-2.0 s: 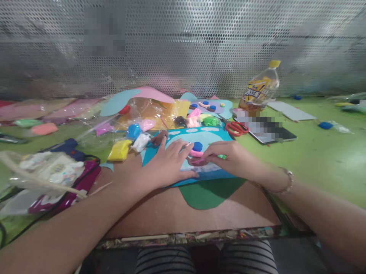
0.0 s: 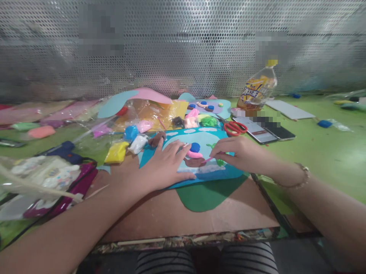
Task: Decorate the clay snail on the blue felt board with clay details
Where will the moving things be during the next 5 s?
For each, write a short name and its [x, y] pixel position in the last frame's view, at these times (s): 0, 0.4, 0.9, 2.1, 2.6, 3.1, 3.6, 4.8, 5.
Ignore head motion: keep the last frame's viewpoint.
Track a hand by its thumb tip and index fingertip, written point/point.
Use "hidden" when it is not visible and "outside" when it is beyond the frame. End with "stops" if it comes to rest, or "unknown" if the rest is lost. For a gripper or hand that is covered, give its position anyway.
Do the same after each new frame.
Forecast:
pink clay sculpting tool: [208, 160] [210, 159] [212, 158] [197, 161] [199, 161] [202, 161] [204, 161] [212, 158] [205, 159]
right hand: [217, 155]/[211, 160] [220, 155]/[213, 160] [223, 152]/[217, 158] [205, 160]/[199, 163] [208, 159]/[202, 163] [211, 158]/[204, 162] [215, 157]/[207, 163] [224, 153]/[216, 159] [215, 155]/[209, 160]

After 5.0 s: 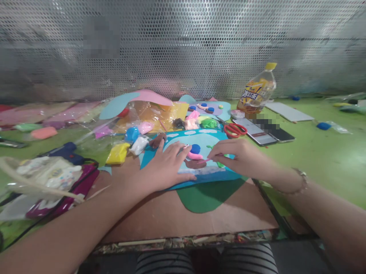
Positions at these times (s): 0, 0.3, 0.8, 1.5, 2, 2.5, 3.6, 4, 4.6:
pink clay sculpting tool: [205, 161] [199, 162] [198, 162] [197, 162] [198, 162] [202, 162] [206, 163] [209, 163] [211, 163]
right hand: [215, 157]/[209, 161] [207, 160]/[201, 165] [207, 161]/[202, 166] [207, 163]/[201, 167] [207, 161]/[201, 166] [210, 161]/[204, 165] [216, 159]/[210, 165] [218, 159]/[212, 164] [221, 159]/[216, 163]

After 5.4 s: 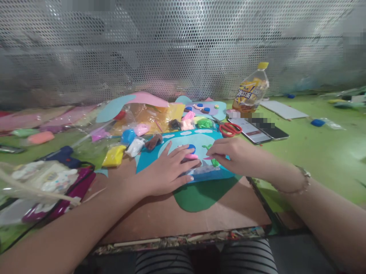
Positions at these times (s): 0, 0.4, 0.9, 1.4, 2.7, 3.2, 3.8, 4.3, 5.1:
pink clay sculpting tool: [206, 158] [207, 157] [208, 155] [207, 156] [205, 157] [206, 155] [202, 157] [194, 158] [192, 162]
left hand: [192, 178]/[201, 163] [200, 184]/[204, 165] [200, 185]/[204, 164] [187, 163]/[184, 153] [185, 176]/[187, 170] [186, 179]/[196, 168] [185, 176]/[174, 166] [188, 177]/[171, 172] [232, 246]/[211, 189]
right hand: [215, 155]/[209, 160] [216, 154]/[209, 159] [216, 152]/[210, 157] [216, 154]/[208, 159] [216, 156]/[206, 161] [217, 155]/[207, 161] [213, 158]/[204, 162] [207, 156]/[195, 157] [198, 161]/[192, 164]

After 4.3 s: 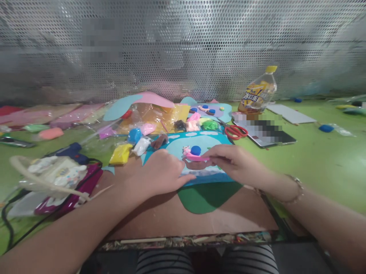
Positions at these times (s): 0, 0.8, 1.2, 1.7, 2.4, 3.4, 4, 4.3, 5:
pink clay sculpting tool: [200, 159] [197, 163] [195, 164] stops
left hand: [194, 178]/[176, 172] [238, 249]/[216, 191] [211, 207]/[218, 192] stops
right hand: [214, 158]/[202, 158] [204, 162]/[197, 165] [205, 166]/[194, 165] [203, 167]/[191, 167] [203, 167]/[192, 168] [202, 168]/[190, 167] [204, 168]/[193, 168] [204, 164]/[192, 165] [202, 165]/[191, 165]

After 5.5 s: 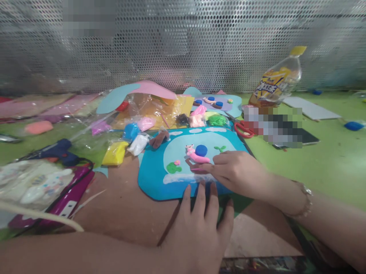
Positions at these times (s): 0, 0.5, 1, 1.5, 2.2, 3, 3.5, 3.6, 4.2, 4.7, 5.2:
right hand: [210, 172]/[198, 169] [213, 168]/[199, 167] [209, 167]/[194, 162] [210, 168]/[194, 161] [211, 168]/[197, 165] [211, 168]/[201, 168] [216, 166]/[200, 164] [214, 166]/[197, 162] [210, 166]/[196, 164] stops

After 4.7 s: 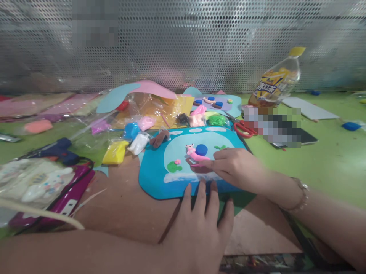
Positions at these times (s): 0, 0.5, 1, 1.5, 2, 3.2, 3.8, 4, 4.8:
blue felt board with clay snail: [195, 160] [195, 160] [195, 160] [195, 160] [195, 160] [201, 175] [201, 172] stops
left hand: [223, 222]/[230, 201] [223, 221]/[230, 202] [223, 222]/[231, 202] [225, 220]/[230, 202] [226, 221]/[231, 202] [237, 254]/[236, 220] [212, 208]/[223, 198] [213, 212]/[224, 198] [234, 264]/[226, 200]
right hand: [211, 166]/[197, 162] [211, 166]/[198, 162] [215, 163]/[201, 162] [211, 164]/[195, 160] [214, 166]/[198, 160] [216, 169]/[204, 173] [218, 165]/[205, 167] stops

